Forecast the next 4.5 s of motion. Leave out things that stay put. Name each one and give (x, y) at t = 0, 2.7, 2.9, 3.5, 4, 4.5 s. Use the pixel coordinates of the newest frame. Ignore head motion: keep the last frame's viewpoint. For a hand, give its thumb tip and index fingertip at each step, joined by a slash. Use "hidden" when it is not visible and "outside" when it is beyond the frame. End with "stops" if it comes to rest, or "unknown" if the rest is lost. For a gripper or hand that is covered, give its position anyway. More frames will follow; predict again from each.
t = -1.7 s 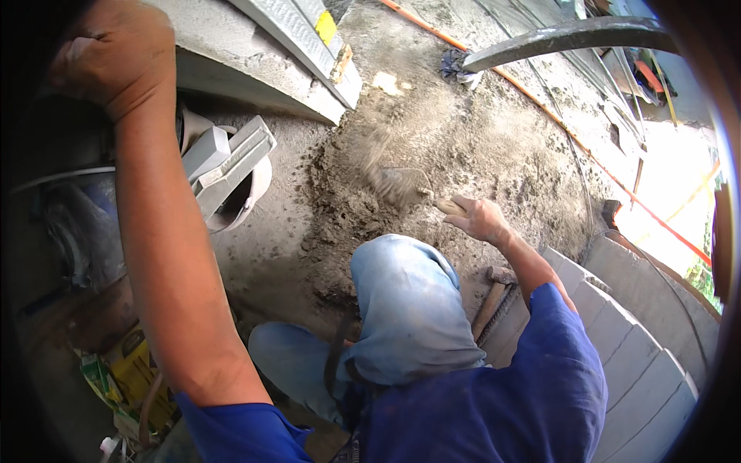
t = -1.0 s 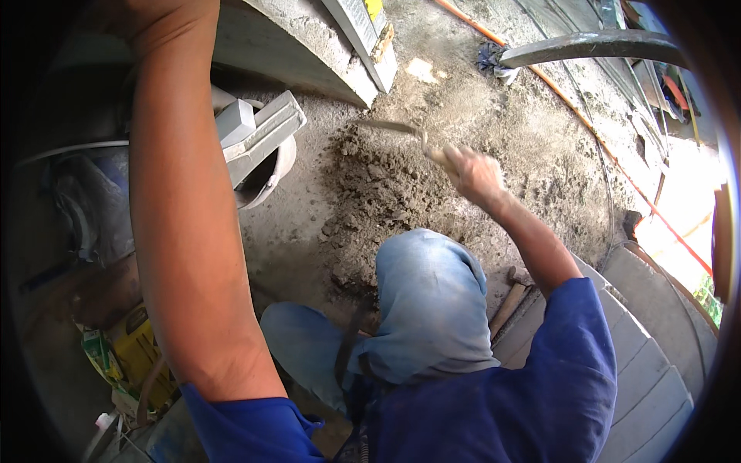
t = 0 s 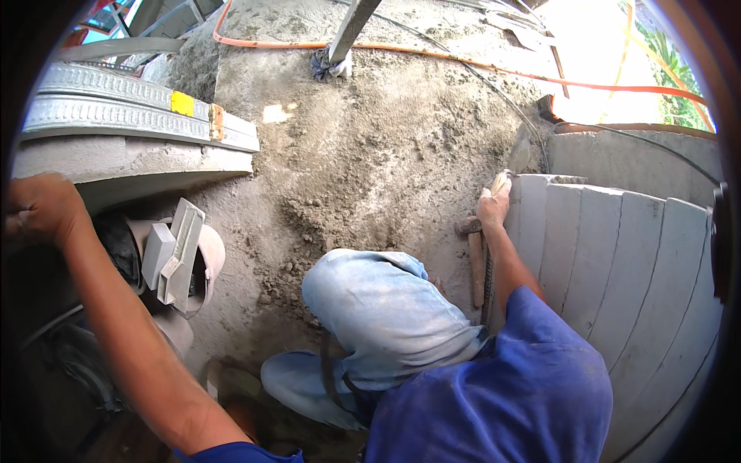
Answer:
pointed metal trowel: (501, 182) (331, 194) (363, 202) (380, 240) (352, 259) (393, 254)
right hand: (484, 189)/(506, 177) (366, 216)/(359, 201) (375, 218)/(365, 191) (395, 256)/(379, 243) (406, 281)/(392, 275) (431, 279)/(423, 270)

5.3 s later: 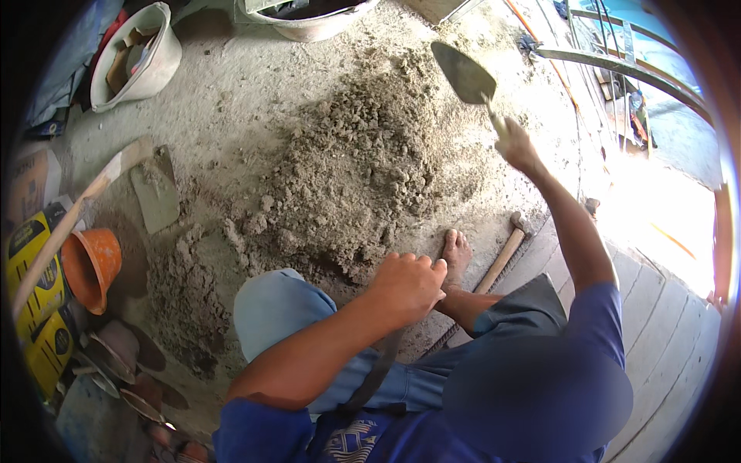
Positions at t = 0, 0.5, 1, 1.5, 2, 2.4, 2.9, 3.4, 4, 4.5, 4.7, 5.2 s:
pointed metal trowel: (475, 86) (394, 171) (457, 177) (347, 258) (252, 274) (264, 159) (410, 71) (279, 243) (272, 138) (221, 188) (236, 166) (207, 187)
hoe with wooden handle: (90, 192) (90, 192) (90, 192) (90, 192) (90, 192) (90, 192) (90, 192) (90, 192) (90, 192) (90, 192) (90, 192) (95, 178)
left hand: (440, 295)/(435, 267) (447, 316)/(438, 307) (435, 360)/(446, 330) (429, 408)/(437, 374) (425, 356)/(410, 337) (412, 413)/(410, 390) (407, 417)/(417, 390) (410, 427)/(426, 398) (407, 413)/(416, 386) (276, 444)/(208, 391) (66, 322)/(51, 296) unknown
right hand: (496, 132)/(492, 123) (442, 201)/(433, 189) (455, 235)/(461, 224) (365, 283)/(364, 265) (318, 274)/(304, 264) (330, 188)/(319, 177) (424, 118)/(425, 110) (340, 261)/(329, 251) (322, 166)/(312, 154) (273, 220)/(270, 196) (273, 202)/(273, 181) (259, 215)/(237, 195)

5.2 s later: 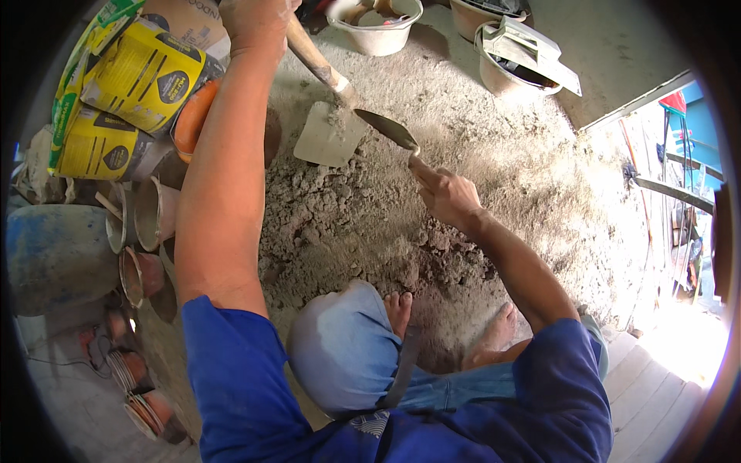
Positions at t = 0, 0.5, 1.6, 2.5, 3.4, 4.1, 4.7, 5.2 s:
pointed metal trowel: (397, 134) (338, 167) (444, 109) (353, 141) (351, 132) (420, 115) (454, 181) (562, 222)
hoe with wooden handle: (310, 56) (310, 59) (259, 161) (258, 190) (256, 201) (254, 180) (298, 98) (275, 42)
left hand: outside outside (174, 199)/(172, 191) (178, 243)/(185, 232) (178, 239)/(185, 228) (153, 210)/(166, 214) (215, 2)/(212, 26) outside
right hand: (421, 183)/(413, 158) (387, 197)/(380, 198) (441, 167)/(452, 141) (365, 215)/(353, 176) (377, 186)/(369, 171) (454, 163)/(439, 144) (497, 220)/(479, 196) (546, 270)/(549, 255)

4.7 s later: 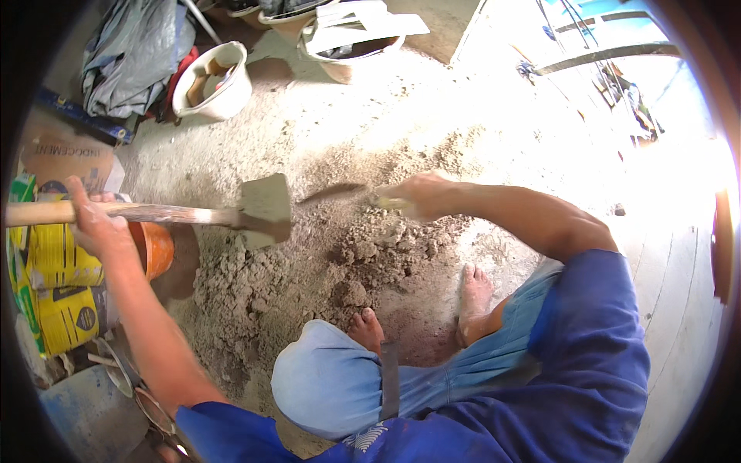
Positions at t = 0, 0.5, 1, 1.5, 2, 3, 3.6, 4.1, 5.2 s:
pointed metal trowel: (344, 191) (475, 156) (518, 137) (508, 193) (456, 247) (272, 283) (267, 254) (413, 171) (287, 249)
hoe with wooden handle: (174, 214) (140, 168) (155, 176) stops
left hand: (69, 188)/(80, 203) (102, 123)/(102, 144) (263, 220)/(246, 185) (410, 366)/(410, 323) (406, 416)/(428, 369) (395, 410)/(398, 369) (392, 412)/(395, 366) (389, 409)/(396, 365) (398, 399)/(407, 359)
right hand: (404, 200)/(375, 189) (486, 208)/(481, 193) (514, 183)/(518, 167) (518, 241)/(519, 226) (473, 294)/(476, 283) (326, 297)/(323, 288) (308, 277)/(308, 273) (426, 217)/(430, 208) (337, 287)/(341, 270)

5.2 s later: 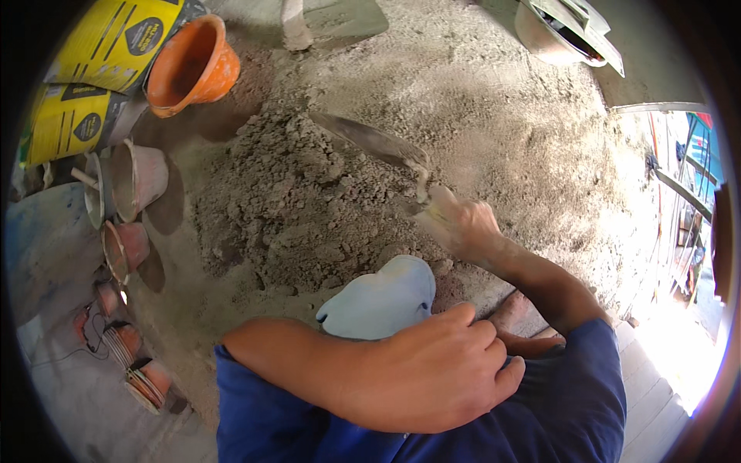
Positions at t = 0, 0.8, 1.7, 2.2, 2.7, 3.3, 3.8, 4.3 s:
pointed metal trowel: (394, 150) (345, 123) (384, 179) (431, 136) (595, 160) (555, 164) (582, 250) (548, 303)
left hand: (475, 398)/(506, 362) (478, 391)/(511, 355) (468, 408)/(508, 373) (465, 410)/(508, 371) (471, 394)/(509, 350) (522, 323)/(525, 282) (475, 323)/(465, 295) (375, 455)/(381, 416)
right hand: (422, 223)/(435, 209) (374, 201)/(384, 184) (413, 228)/(415, 216) (453, 183)/(451, 173) (593, 195)/(597, 197) (562, 211)/(562, 209) (562, 271)/(563, 270) (522, 334)/(524, 331)

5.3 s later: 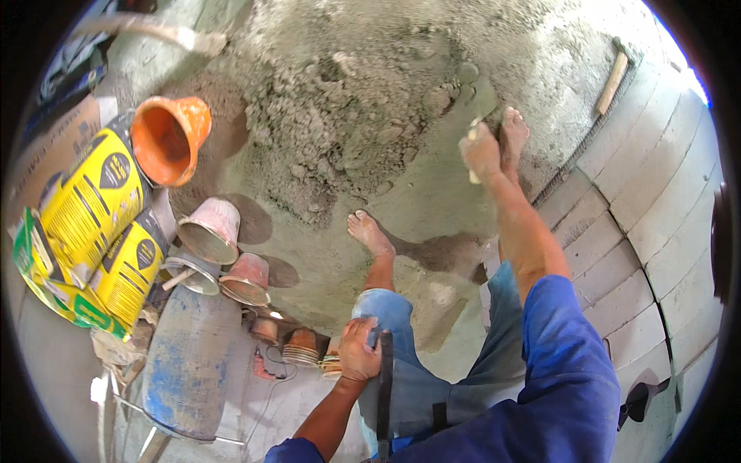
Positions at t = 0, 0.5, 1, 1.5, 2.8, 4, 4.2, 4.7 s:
pointed metal trowel: (478, 104) (383, 181) (412, 179) (430, 163) (606, 145) hidden hidden hidden
left hand: (386, 333)/(376, 321) (391, 339)/(381, 329) (396, 339)/(386, 328) (398, 338)/(388, 328) (473, 255)/(433, 230) unknown
right hand: (466, 136)/(473, 126) (385, 219)/(394, 204) (412, 210)/(423, 199) (411, 206)/(425, 191) (593, 194)/(598, 185) unknown

